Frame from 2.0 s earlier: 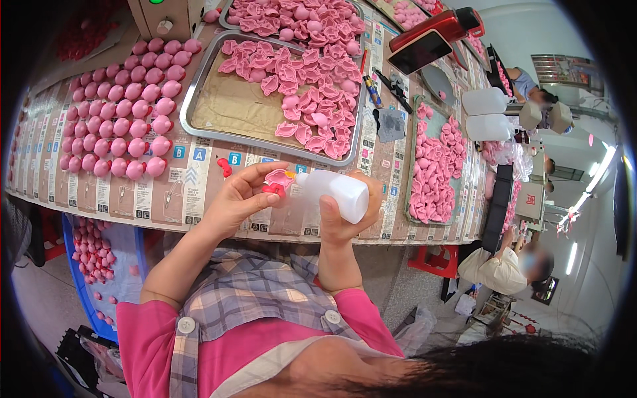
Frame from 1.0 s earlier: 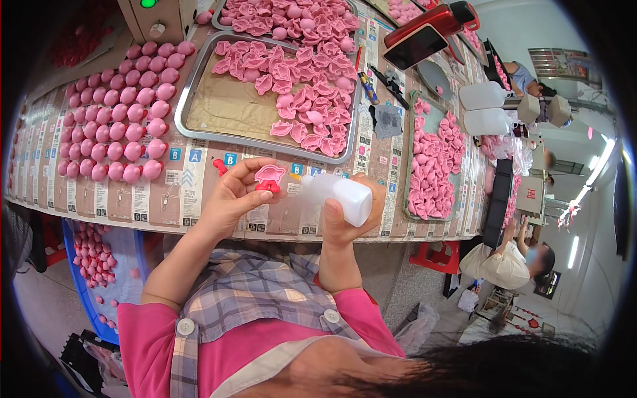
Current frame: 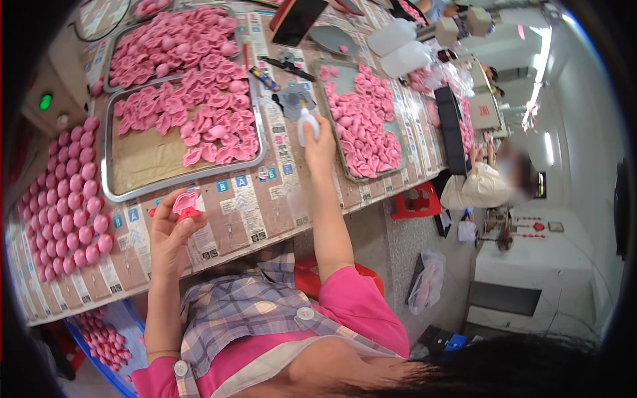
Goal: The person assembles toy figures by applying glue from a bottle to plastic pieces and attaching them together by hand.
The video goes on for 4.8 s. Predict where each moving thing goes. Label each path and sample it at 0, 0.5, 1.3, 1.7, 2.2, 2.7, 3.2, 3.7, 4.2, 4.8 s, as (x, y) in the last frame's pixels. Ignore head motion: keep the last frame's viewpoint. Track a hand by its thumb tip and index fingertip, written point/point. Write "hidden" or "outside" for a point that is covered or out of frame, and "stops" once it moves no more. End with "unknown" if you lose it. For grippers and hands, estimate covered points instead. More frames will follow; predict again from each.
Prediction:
pink toy half with red feet: (186, 205) (184, 202) (185, 206) (188, 208) (206, 217) (208, 220) (203, 228) (196, 227) stops
pink toy half shell: hidden hidden (247, 193) (245, 198) (215, 218) (214, 218) (208, 224) (199, 225) (200, 227) (200, 231)
left hand: (192, 219)/(184, 189) (188, 217)/(180, 188) (188, 219)/(183, 188) (188, 219)/(183, 190) (207, 230)/(206, 200) (214, 234)/(210, 203) (204, 235)/(201, 191) (177, 228)/(204, 188) (179, 225)/(207, 191) (186, 232)/(199, 188)
right hand: (309, 123)/(318, 118) (333, 113)/(341, 108) (254, 199)/(253, 189) (243, 206)/(256, 186) (222, 229)/(217, 203) (221, 226)/(216, 205) (207, 246)/(200, 212) (196, 246)/(196, 214) (197, 246)/(197, 216) (200, 248)/(195, 220)

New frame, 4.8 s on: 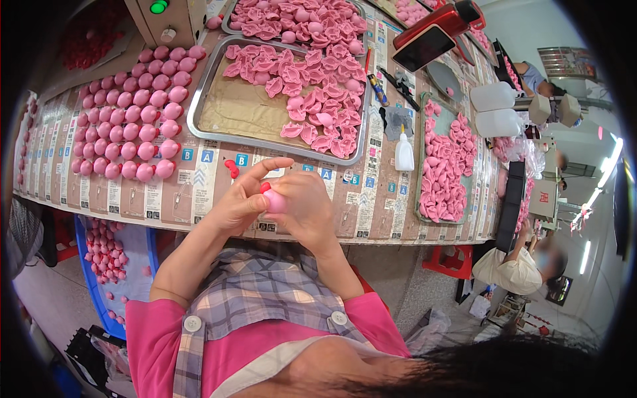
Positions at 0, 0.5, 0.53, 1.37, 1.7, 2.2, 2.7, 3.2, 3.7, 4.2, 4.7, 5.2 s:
pink toy half with red feet: (271, 199) (273, 204) (273, 204) (275, 200) (277, 199) (278, 204) (282, 193) (281, 195) (284, 195) (243, 170) (81, 106) (85, 91)
pink toy half shell: (276, 202) (277, 208) (277, 207) (279, 204) (283, 201) (285, 205) (280, 197) (279, 199) (281, 199) (241, 173) (81, 106) (85, 91)
left hand: (267, 197)/(289, 162) (268, 201)/(294, 168) (267, 200)/(295, 169) (282, 212)/(287, 169) (289, 214)/(284, 167) (276, 215)/(285, 186) (279, 208)/(285, 178) (276, 206)/(280, 184) (276, 205)/(283, 185) (241, 174)/(236, 153) (79, 112)/(77, 99) (177, 71)/(184, 60)
right hand: (267, 217)/(276, 189) (270, 218)/(274, 196) (270, 218)/(275, 195) (279, 217)/(282, 196) (283, 215)/(289, 195) (283, 219)/(292, 192) (292, 196)/(283, 172) (282, 201)/(279, 178) (287, 202)/(284, 179) (292, 182)/(277, 157) (304, 170)/(301, 160) (244, 174)/(253, 168)

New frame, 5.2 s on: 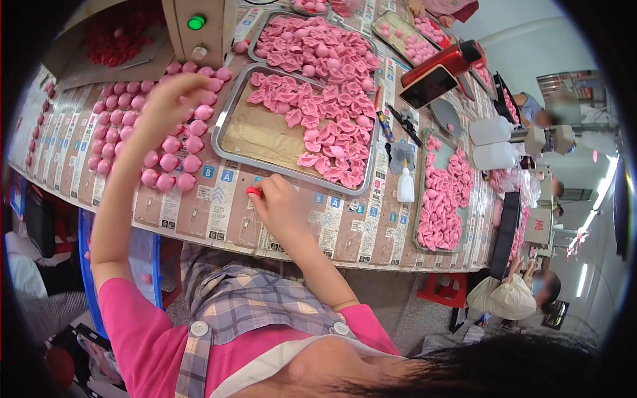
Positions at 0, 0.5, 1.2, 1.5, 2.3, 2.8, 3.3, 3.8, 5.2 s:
white glue bottle: (405, 186) (405, 186) (405, 186) (405, 186) (405, 186) (405, 186) (409, 184) (376, 219) (353, 221)
red toy feet piece: (254, 192) (307, 210) (301, 205) (302, 204) (309, 204) (293, 203) (294, 210) (297, 216) (297, 216)
pink toy half shell: hidden hidden (285, 207) (291, 207) (297, 208) (284, 192) (292, 202) (299, 208) (299, 209)
left hand: (203, 91)/(209, 81) (287, 120)/(287, 110) (291, 212)/(296, 202) (293, 214)/(300, 193) (295, 213)/(298, 198) (290, 212)/(290, 180) (292, 218)/(296, 190) (296, 224)/(300, 195) (297, 227)/(302, 199)
right hand: (257, 196)/(265, 190) (307, 219)/(317, 210) (302, 215)/(308, 206) (302, 215)/(308, 207) (303, 210)/(305, 198) (382, 193)/(390, 188) (400, 186)/(409, 190) (372, 229)/(389, 207) (343, 229)/(369, 207)

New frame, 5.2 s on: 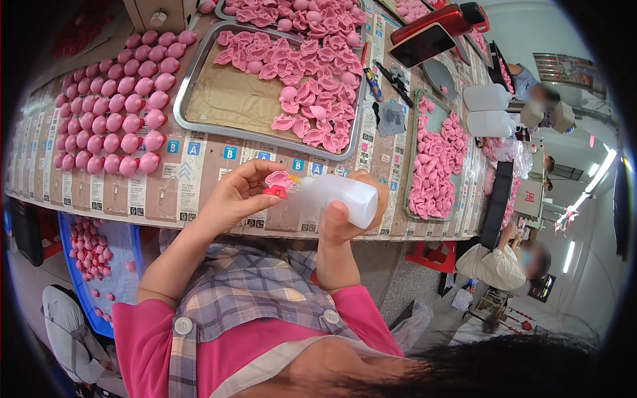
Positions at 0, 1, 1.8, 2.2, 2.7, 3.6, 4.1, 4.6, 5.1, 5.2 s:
white glue bottle: (341, 197) (349, 199) (391, 189) (396, 147) stops
red toy feet piece: (276, 191) (272, 189) (269, 186) (259, 181) (255, 177) (261, 178) (271, 189) (269, 191) (261, 186) (263, 187)
pink toy half shell: (279, 180) (275, 178) (270, 174) (261, 168) (255, 164) (261, 167) (278, 179) (276, 183) (274, 191) (276, 193)
pink toy half shell: hidden hidden hidden hidden (418, 119) (334, 182) (328, 180) (283, 186) (278, 187) (279, 191)
left hand: (278, 201)/(282, 168) (276, 199)/(276, 165) (270, 195)/(270, 162) (260, 190)/(261, 155) (257, 184)/(255, 152) (263, 186)/(261, 154) (272, 195)/(277, 161) (275, 200)/(280, 173) (275, 202)/(279, 154) (276, 205)/(279, 150)
right hand: (329, 207)/(360, 179) (332, 209)/(364, 182) (387, 188)/(404, 183) (393, 143)/(399, 141) (419, 122)/(423, 123) (337, 191)/(343, 182) (325, 190)/(336, 177) (286, 200)/(294, 175) (277, 203)/(291, 165) (273, 209)/(281, 172)

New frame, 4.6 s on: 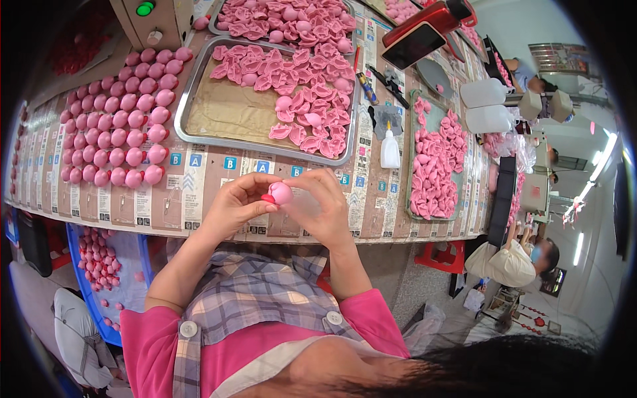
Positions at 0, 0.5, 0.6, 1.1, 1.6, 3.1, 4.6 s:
red toy feet piece: (269, 198) (260, 194) (263, 195) hidden hidden (279, 175) (279, 189)
pink toy half shell: (276, 190) (273, 198) (275, 200) (263, 199) (263, 200) (276, 186) (268, 197)
pink toy half shell: (282, 193) (276, 194) (278, 197) (266, 195) (266, 198) (279, 188) (268, 199)
left hand: (275, 206)/(279, 181) (274, 209)/(276, 162) (274, 211)/(277, 159) (252, 194)/(282, 162) (252, 192)/(286, 168) (278, 204)/(274, 165) (265, 206)/(267, 188)
right hand: (285, 206)/(292, 182) (276, 210)/(288, 172) (272, 215)/(279, 179) (254, 215)/(265, 182) (255, 216)/(266, 185) (283, 192)/(291, 169) (272, 202)/(268, 177)

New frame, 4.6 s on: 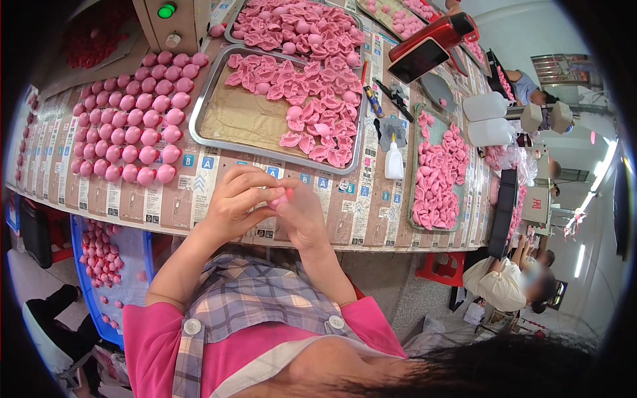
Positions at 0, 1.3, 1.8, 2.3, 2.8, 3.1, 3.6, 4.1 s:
red toy feet piece: (289, 194) (286, 192) (283, 190) (129, 122) hidden hidden hidden hidden
pink toy half shell: (278, 200) (279, 200) (272, 196) (115, 138) (73, 125) stops
pink toy half shell: (278, 202) (278, 202) (272, 198) (115, 138) (73, 125) stops
left hand: (273, 210)/(277, 192) (275, 210)/(278, 193) (273, 209)/(272, 186) (126, 137)/(119, 119) (78, 131)/(73, 107) (69, 90)/(66, 73) outside (165, 3)/outside
right hand: (281, 206)/(277, 182) (280, 204)/(275, 183) (280, 202)/(278, 179) (303, 181)/(302, 165) (281, 183)/(284, 171) (289, 185)/(290, 177) (293, 193)/(293, 189) (284, 190)/(283, 187)

